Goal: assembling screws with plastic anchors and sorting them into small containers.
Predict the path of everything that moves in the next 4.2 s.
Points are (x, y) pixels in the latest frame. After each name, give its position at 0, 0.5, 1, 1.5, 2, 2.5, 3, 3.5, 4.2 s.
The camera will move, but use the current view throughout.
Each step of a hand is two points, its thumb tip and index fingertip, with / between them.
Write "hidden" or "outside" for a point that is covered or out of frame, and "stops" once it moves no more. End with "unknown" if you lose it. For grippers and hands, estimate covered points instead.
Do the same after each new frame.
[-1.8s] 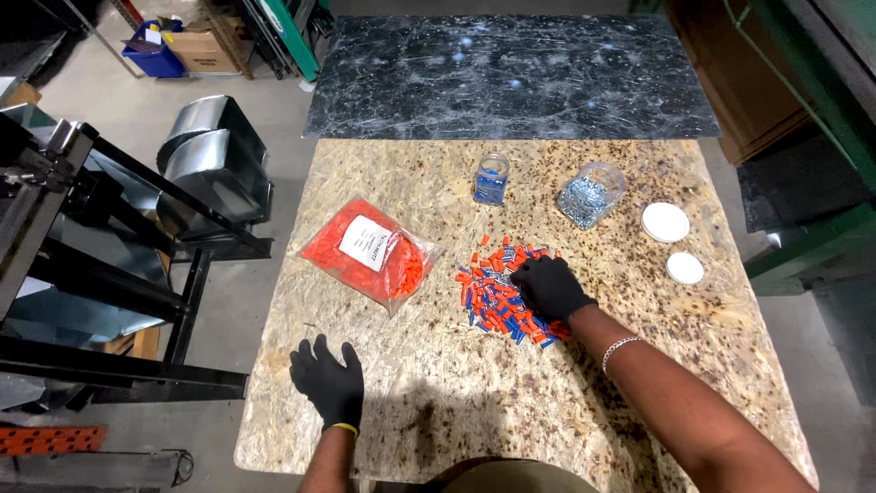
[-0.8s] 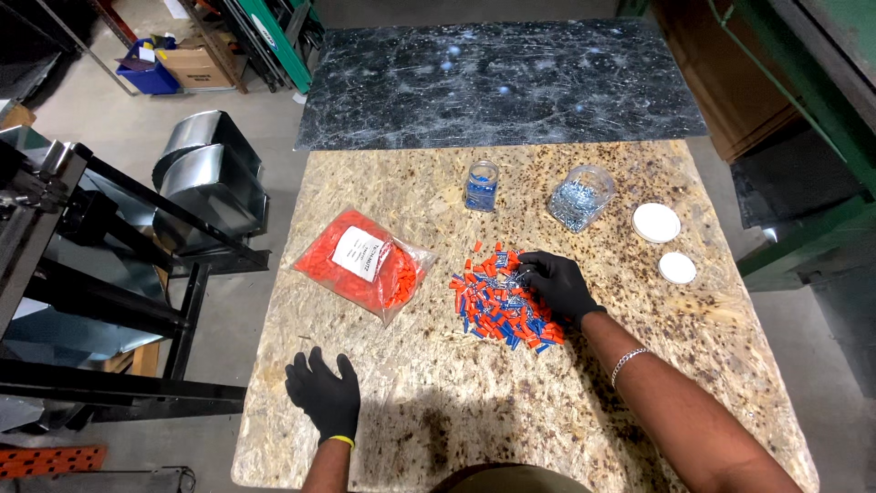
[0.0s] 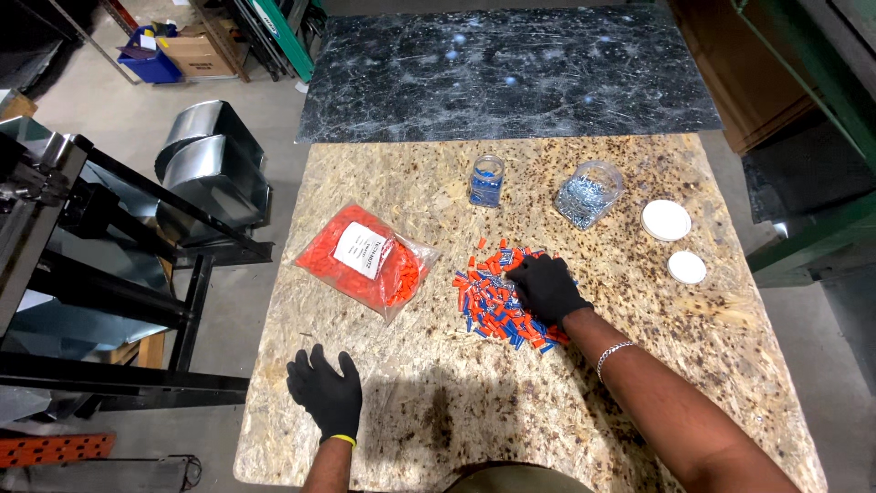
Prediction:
small silver screw: hidden (528, 277) (572, 201) hidden hidden hidden hidden hidden hidden
small silver screw: hidden hidden hidden hidden hidden (508, 276) (520, 266) (528, 239) hidden
right hand: (516, 284)/(507, 274) (531, 272)/(522, 270) (570, 207)/(567, 198) (615, 174)/(610, 167) (516, 283)/(501, 274) (504, 278)/(505, 279) (525, 257)/(516, 255) (534, 237)/(528, 231) (617, 189)/(613, 180)

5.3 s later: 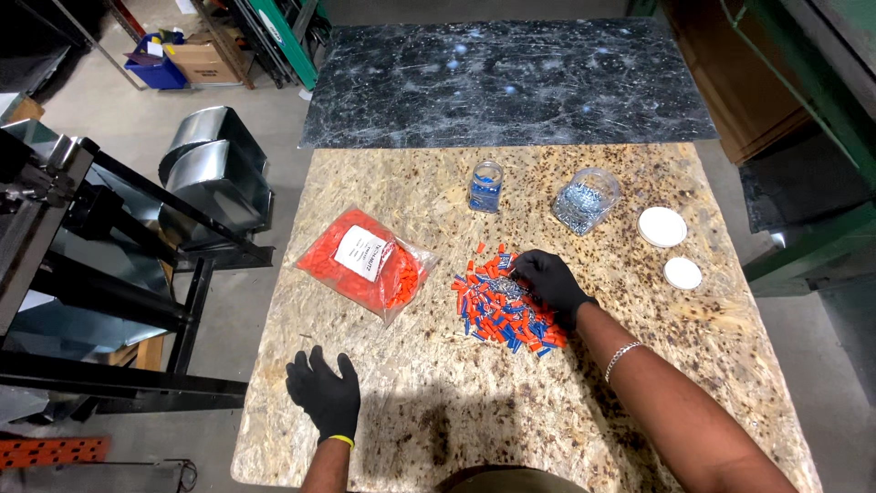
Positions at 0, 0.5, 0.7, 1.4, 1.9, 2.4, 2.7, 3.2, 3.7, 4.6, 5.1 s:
small silver screw: (512, 270) (522, 258) (531, 254) hidden hidden hidden hidden hidden hidden hidden hidden
small silver screw: hidden hidden hidden hidden hidden (508, 277) (521, 278) (594, 191) hidden hidden hidden
right hand: (517, 265)/(515, 272) (530, 259)/(519, 253) (539, 240)/(536, 248) (551, 219)/(546, 212) (497, 287)/(481, 279) (508, 284)/(515, 287) (520, 279)/(522, 288) (583, 192)/(584, 184) (610, 191)/(610, 173) (504, 266)/(502, 252) (504, 265)/(504, 267)

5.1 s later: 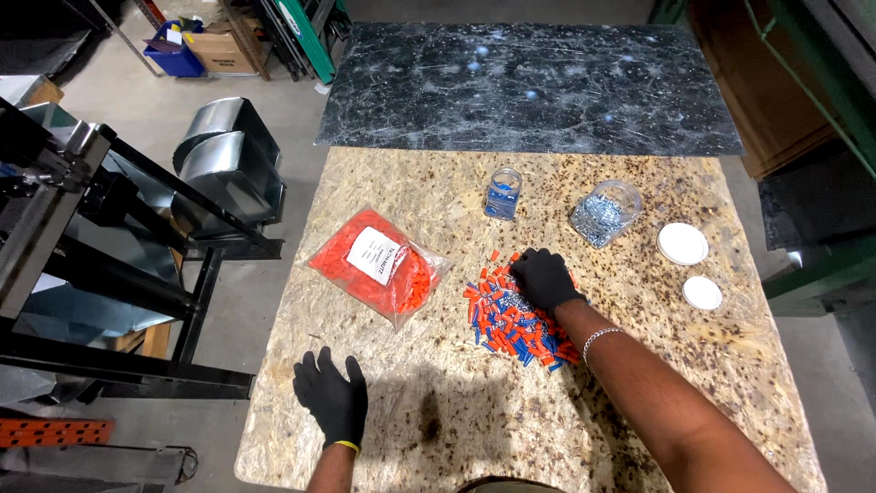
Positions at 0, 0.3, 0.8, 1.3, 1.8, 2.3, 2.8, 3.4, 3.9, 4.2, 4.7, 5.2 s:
small silver screw: hidden (518, 269) (533, 264) (626, 181) hidden hidden hidden hidden hidden hidden hidden hidden
small silver screw: hidden hidden hidden hidden hidden hidden hidden (533, 279) (582, 258) (637, 195) hidden hidden
left hand: (350, 361)/(325, 349) (349, 362)/(324, 350) (350, 359)/(325, 348) (349, 359)/(324, 348) (350, 360)/(324, 349) (348, 361)/(323, 349) (349, 360)/(324, 349) (349, 358)/(324, 348) (348, 358)/(323, 349) (349, 360)/(322, 350) (321, 372)/(296, 364) (324, 371)/(296, 364)
right hand: (517, 275)/(517, 277) (521, 264)/(517, 271) (537, 255)/(529, 249) (627, 177)/(625, 173) (596, 217)/(590, 208) (513, 294)/(505, 290) (528, 306)/(523, 294) (537, 284)/(531, 279) (585, 260)/(578, 255) (645, 196)/(639, 204) (614, 248)/(611, 242) (580, 281)/(572, 291)

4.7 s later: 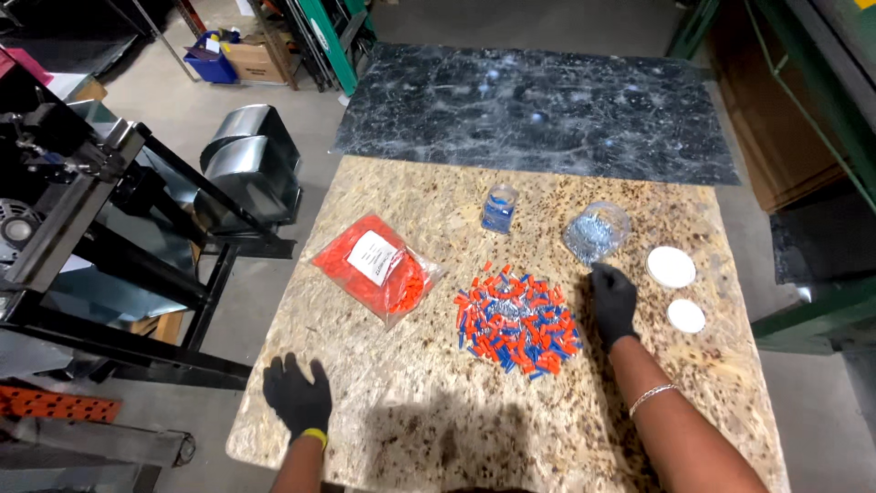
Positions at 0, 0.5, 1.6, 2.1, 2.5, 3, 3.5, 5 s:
small silver screw: hidden hidden hidden hidden hidden (518, 323) (544, 298) hidden
right hand: (599, 269)/(597, 263) (565, 298)/(556, 307) (534, 324)/(531, 323) (527, 338)/(527, 328) (516, 328)/(521, 324) (514, 325)/(517, 330) (555, 299)/(545, 301) (500, 318)/(494, 308)

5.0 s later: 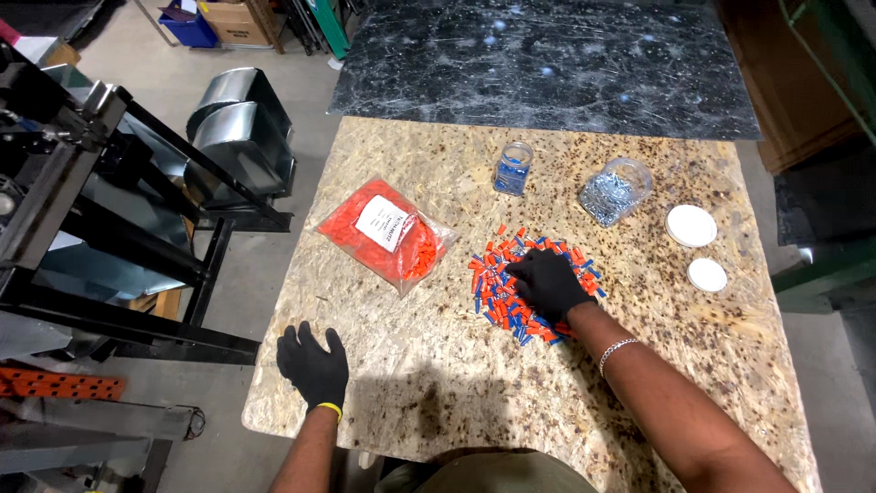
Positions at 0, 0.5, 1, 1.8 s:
small silver screw: hidden hidden (536, 266) (569, 249)
right hand: (516, 279)/(509, 269) (532, 273)/(533, 285) (539, 269)/(537, 273) (575, 256)/(577, 258)

